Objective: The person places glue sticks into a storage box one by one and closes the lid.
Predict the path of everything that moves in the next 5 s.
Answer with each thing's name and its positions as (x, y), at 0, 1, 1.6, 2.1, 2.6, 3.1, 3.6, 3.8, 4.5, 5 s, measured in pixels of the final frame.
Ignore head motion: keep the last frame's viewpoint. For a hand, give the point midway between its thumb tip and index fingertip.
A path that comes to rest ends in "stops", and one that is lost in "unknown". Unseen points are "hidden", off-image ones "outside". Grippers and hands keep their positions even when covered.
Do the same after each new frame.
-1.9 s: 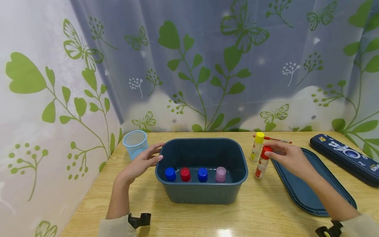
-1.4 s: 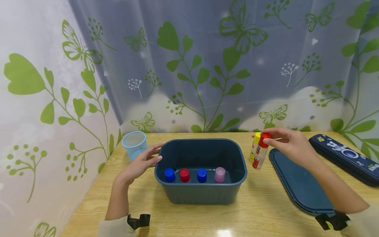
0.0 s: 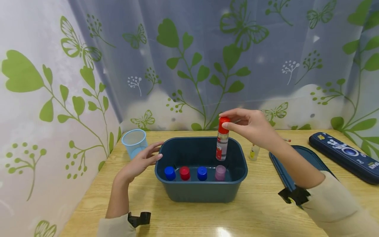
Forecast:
red-capped glue bottle: (223, 139) (195, 152) (192, 161) (192, 164) stops
right hand: (221, 122) (192, 139) (189, 148) (190, 152) (190, 155) (190, 156) (196, 146) (209, 136) (253, 126) (254, 132)

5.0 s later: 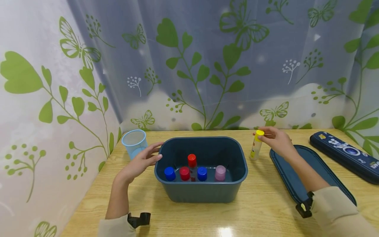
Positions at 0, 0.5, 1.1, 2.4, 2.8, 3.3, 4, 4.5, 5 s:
yellow-capped glue bottle: (256, 145) (256, 145) (259, 137) (235, 131) (224, 139) (216, 149) (209, 160) (208, 164) (208, 166)
right hand: (254, 132) (255, 130) (258, 121) (236, 113) (224, 121) (215, 134) (206, 148) (206, 153) (206, 156)

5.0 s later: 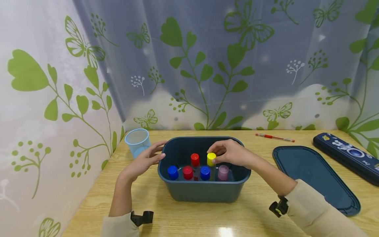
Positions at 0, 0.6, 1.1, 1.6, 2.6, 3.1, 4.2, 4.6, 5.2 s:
dark blue storage box lid: (314, 176) (314, 176) (314, 176) (314, 176) (314, 176) (314, 176) (325, 178) (326, 175) (330, 172)
right hand: (209, 156) (209, 155) (242, 145) (299, 158) unknown

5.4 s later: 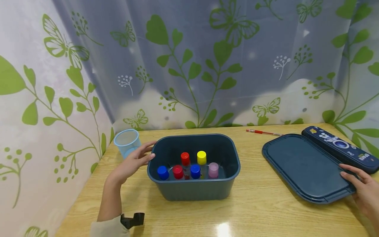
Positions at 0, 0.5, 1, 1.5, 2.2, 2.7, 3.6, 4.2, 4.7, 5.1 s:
dark blue storage box lid: (307, 167) (305, 157) (298, 147) (281, 140) (247, 140) (231, 142) (213, 144) (209, 143) (197, 137) (193, 136)
right hand: (333, 164) (334, 155) (328, 141) (307, 129) (272, 122) (253, 122) (234, 120) (228, 119) (229, 121) (229, 127)

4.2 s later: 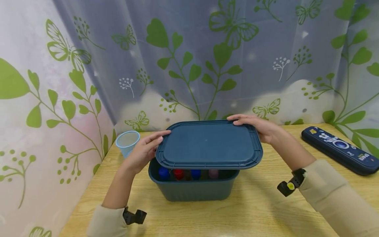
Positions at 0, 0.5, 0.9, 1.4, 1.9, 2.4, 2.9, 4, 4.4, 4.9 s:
dark blue storage box lid: (209, 144) (197, 138) (194, 137) (194, 134) (193, 127) (190, 124) (192, 122) (196, 137) (195, 140) (195, 149)
left hand: (167, 133) (158, 133) (155, 132) (154, 133) (154, 133) (151, 132) (154, 133) (157, 132) (158, 135) (161, 141)
right hand: (228, 121) (229, 122) (229, 128) (231, 124) (233, 123) (231, 122) (232, 123) (233, 124) (229, 127) (225, 136)

